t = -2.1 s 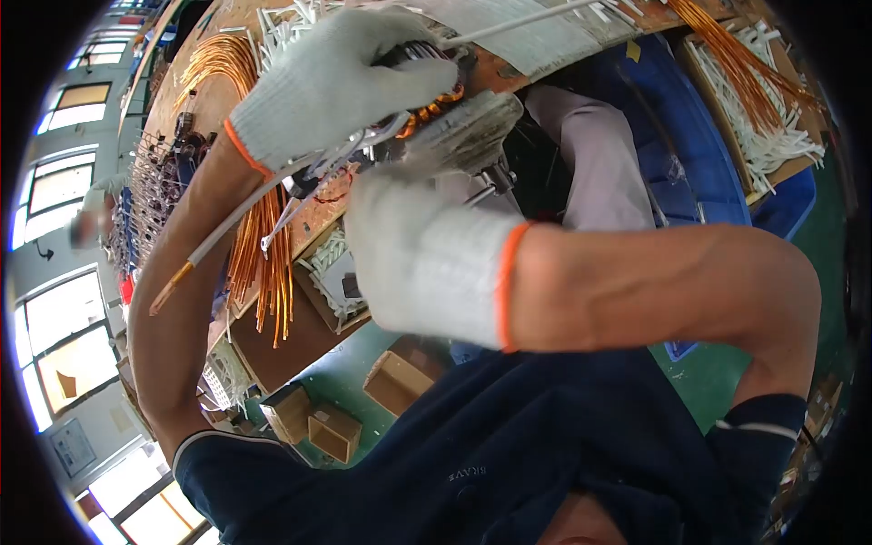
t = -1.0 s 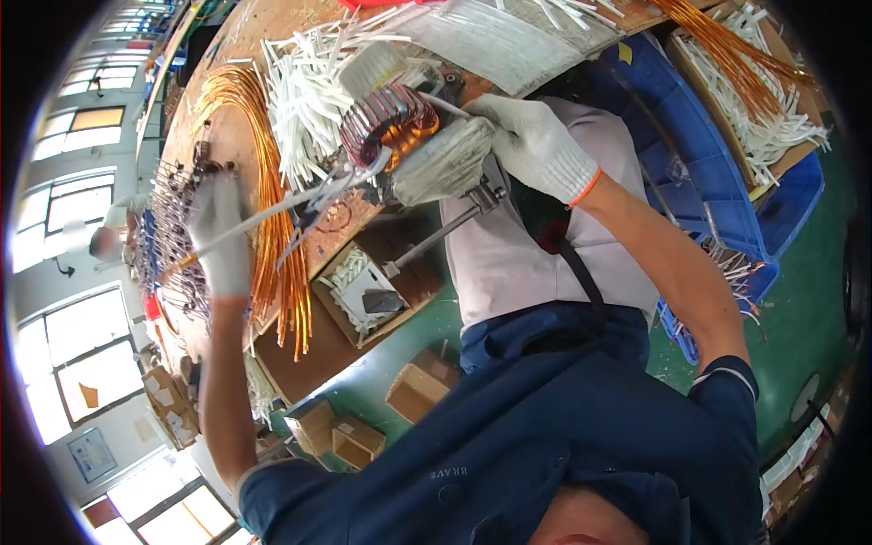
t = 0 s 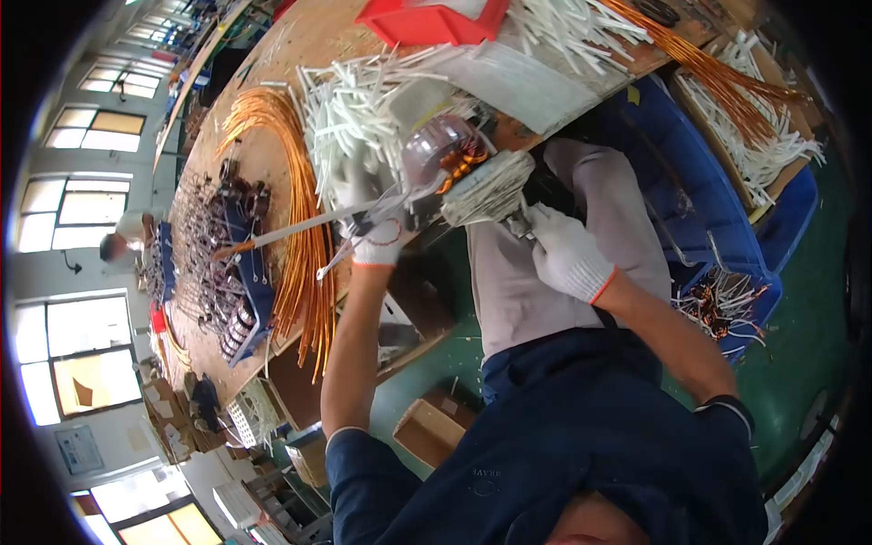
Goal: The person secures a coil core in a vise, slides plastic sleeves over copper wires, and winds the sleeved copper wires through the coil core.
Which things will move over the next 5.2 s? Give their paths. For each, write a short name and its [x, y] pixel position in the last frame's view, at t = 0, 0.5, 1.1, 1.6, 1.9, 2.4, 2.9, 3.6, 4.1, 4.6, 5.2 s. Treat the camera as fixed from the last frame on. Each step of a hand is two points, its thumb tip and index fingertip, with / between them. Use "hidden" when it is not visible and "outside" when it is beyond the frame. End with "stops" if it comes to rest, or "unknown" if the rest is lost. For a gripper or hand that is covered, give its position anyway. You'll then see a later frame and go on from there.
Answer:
metal vise handle: [525, 218] [525, 237] [525, 237] [525, 237] [525, 237] hidden hidden hidden hidden hidden hidden
hook tool with white tip and wrapped handle: hidden hidden hidden hidden [711, 154] [456, 65] stops
bundle of copper wires: [708, 71] [708, 71] [708, 71] [708, 71] [708, 71] [662, 28] outside [653, 18] stops
short copper wire: hidden hidden hidden hidden hidden hidden hidden outside [512, 201] [509, 278] [563, 252]
left hand: [386, 177]/[369, 147] [457, 132]/[476, 106] [421, 137]/[424, 119] [361, 222]/[346, 191] [379, 222]/[354, 189] [368, 226]/[338, 200] [392, 293]/[390, 283] [504, 320]/[526, 320] [468, 149]/[466, 132] [529, 266]/[543, 262] [478, 284]/[482, 268]
right hand: [534, 240]/[526, 219] [641, 247]/[641, 244] [542, 212]/[543, 210] [607, 245]/[613, 226] [704, 172]/[703, 127] [636, 30]/[631, 4] outside outside [624, 263]/[607, 237] [604, 321]/[607, 269] [586, 266]/[570, 240]

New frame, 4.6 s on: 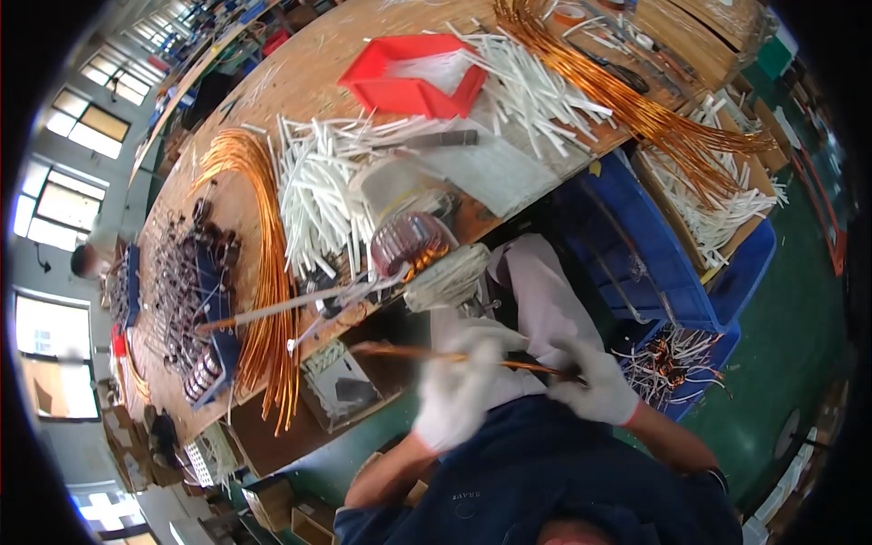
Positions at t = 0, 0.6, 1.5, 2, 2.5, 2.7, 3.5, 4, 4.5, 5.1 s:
short copper wire: [463, 358] [513, 339] [491, 394] [506, 402] [525, 366] [523, 364] [533, 350] [469, 260] [413, 273] [420, 302]
white plastic sleeve: hidden [434, 357] [400, 400] [391, 380] [500, 362] [495, 358] [533, 350] [469, 260] [413, 273] [420, 302]
left hand: [480, 352]/[494, 347] [435, 368]/[439, 351] [474, 408]/[467, 385] [468, 408]/[452, 397] [516, 395]/[510, 385] [526, 397]/[525, 382] [552, 418]/[548, 411] [363, 289]/[358, 268] [355, 308]/[363, 262] [424, 320]/[419, 294]
right hand: [551, 393]/[555, 347] [532, 353]/[518, 331] [518, 395]/[492, 381] [548, 409]/[535, 398] [576, 394]/[572, 385] [588, 404]/[584, 393] [604, 428]/[597, 412] [520, 321]/[519, 315] [471, 276]/[459, 268] [315, 318]/[313, 297]

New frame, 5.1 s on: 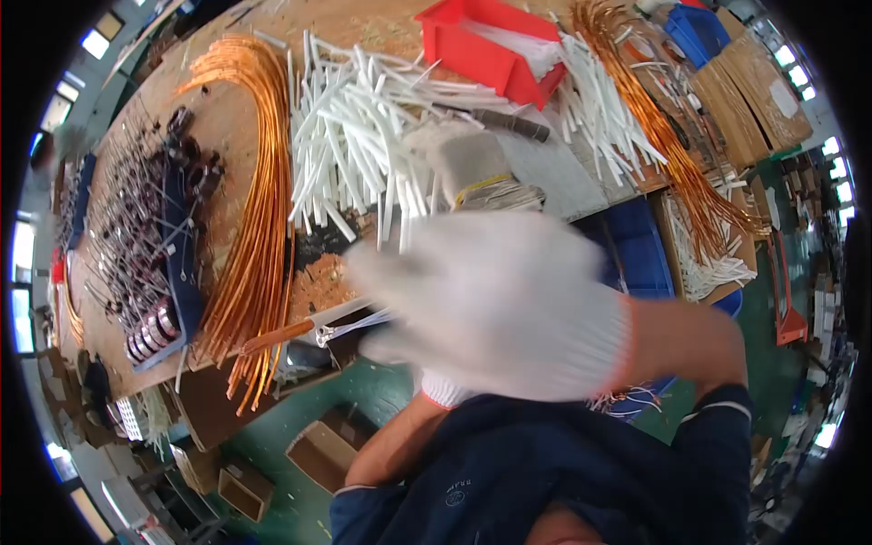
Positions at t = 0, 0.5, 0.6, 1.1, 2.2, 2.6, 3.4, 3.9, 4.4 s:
short copper wire: [470, 297] [466, 321] [469, 314] [471, 302] stops
white plastic sleeve: [470, 297] [466, 321] [469, 314] [471, 302] stops
white cable tie: hidden hidden hidden hidden [484, 281] [476, 276] [481, 290] [513, 263] [543, 253]
left hand: [473, 318]/[467, 287] [432, 292]/[431, 273] [448, 282]/[445, 263] [441, 278]/[428, 259] [443, 289]/[422, 233] [437, 327]/[440, 319] [476, 329]/[458, 308] [464, 285]/[460, 277] [447, 228]/[441, 223]
right hand: [413, 322]/[417, 293] [529, 42]/[541, 49] [543, 54]/[551, 54] [615, 60]/[611, 49] [521, 315]/[526, 297] [498, 311]/[499, 297] [493, 304]/[481, 266] [550, 225]/[540, 204] [476, 358]/[473, 345]

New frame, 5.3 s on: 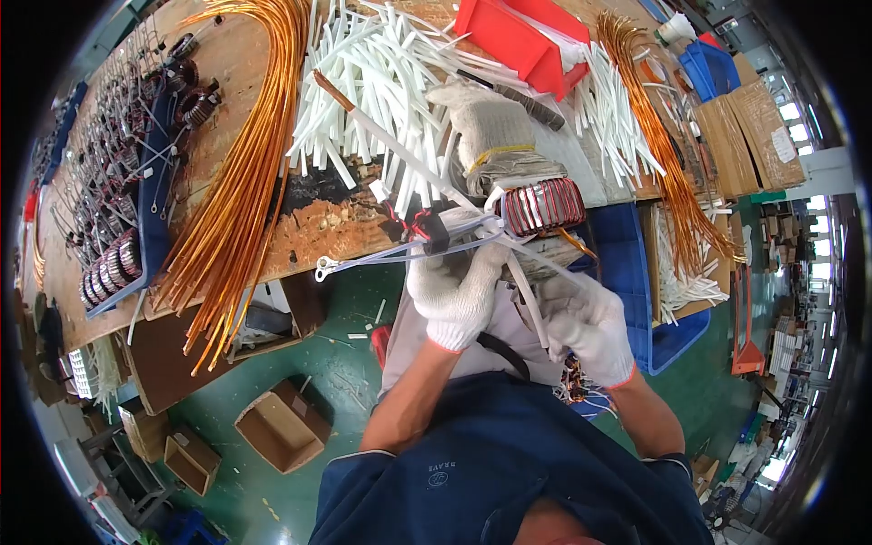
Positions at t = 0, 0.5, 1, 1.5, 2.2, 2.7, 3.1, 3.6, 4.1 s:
hook tool with white tip and wrapped handle: [516, 97] [516, 97] [516, 97] [516, 97] [516, 97] [554, 92] [579, 334] [575, 249] [560, 315]
white cable tie: [548, 263] [487, 236] [448, 249] [435, 270] [416, 299] stops
long copper winding wire: [578, 244] [578, 244] [578, 244] [550, 301] [512, 118] [547, 132] [504, 63] [535, 69] [499, 68]
left hand: [496, 243]/[459, 209] [500, 252]/[484, 215] [521, 240]/[477, 165] [514, 253]/[515, 156] [513, 199]/[504, 182] [537, 138]/[502, 133] [535, 2]/[506, 16] outside/[551, 9] outside
right hand: [545, 316]/[536, 300] [511, 275]/[499, 254] [382, 319]/[394, 312] [562, 345]/[564, 334] [527, 98]/[526, 89] [555, 98]/[569, 83] [591, 354]/[582, 325] [582, 299]/[588, 253] [571, 350]/[553, 335]

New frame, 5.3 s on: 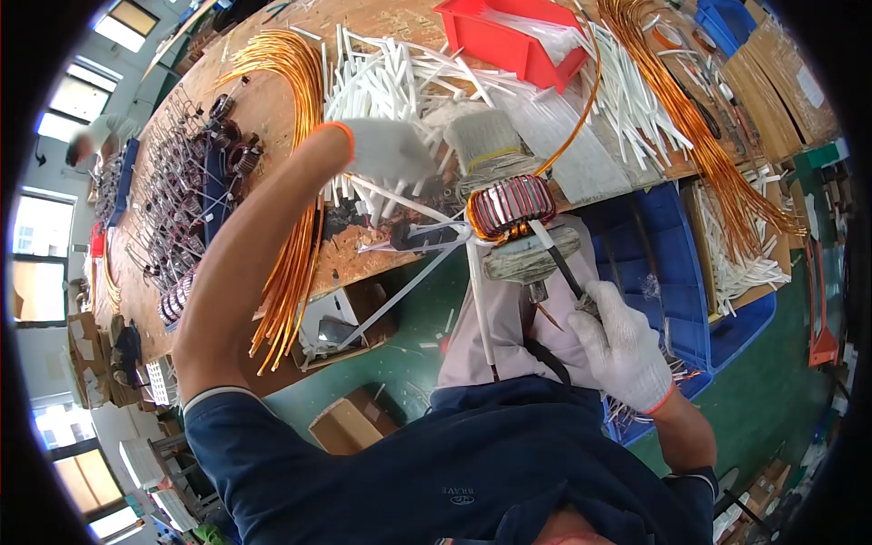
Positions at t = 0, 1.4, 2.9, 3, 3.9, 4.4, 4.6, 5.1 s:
hook tool with white tip and wrapped handle: [570, 277] [582, 423] [514, 295] [511, 277] [606, 431] [543, 289] [560, 299] [533, 288]
long copper winding wire: [586, 109] [473, 68] [547, 55] [537, 57] [523, 319] [542, 289] [545, 285] [517, 291]
left hand: [430, 180]/[426, 172] [496, 5]/[491, 113] [518, 9]/[510, 62] [497, 29]/[492, 75] [544, 250]/[530, 146] [535, 247]/[514, 166] [547, 247]/[520, 167] [531, 216]/[526, 155]
right hand: [577, 318]/[586, 297] [586, 445]/[574, 448] [533, 321]/[505, 329] [532, 301]/[502, 305] [618, 452]/[608, 454] [551, 311]/[562, 291] [555, 313]/[558, 301] [518, 304]/[522, 302]

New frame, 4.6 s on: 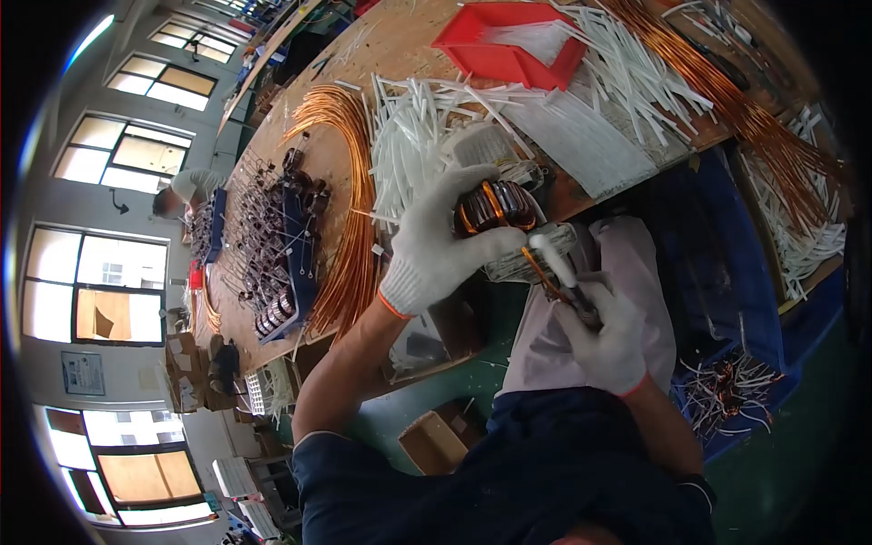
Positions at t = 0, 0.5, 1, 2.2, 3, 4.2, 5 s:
hook tool with white tip and wrapped handle: [574, 296] [543, 285] [554, 262] [569, 301] [730, 299] hidden [628, 129]
long copper winding wire: [548, 282] [513, 292] [517, 279] [518, 309] [622, 84] [560, 262] [553, 259]
left hand: [520, 244]/[490, 177] [506, 218]/[483, 165] [497, 224]/[474, 166] [517, 215]/[487, 187] [599, 109]/[578, 142] [522, 201]/[500, 154] [530, 219]/[514, 179]
right hand: [562, 309]/[565, 298] [517, 302]/[527, 300] [523, 282]/[529, 289] [544, 325]/[538, 329] [705, 302]/[691, 301] [617, 395]/[610, 401] [571, 284]/[551, 291]

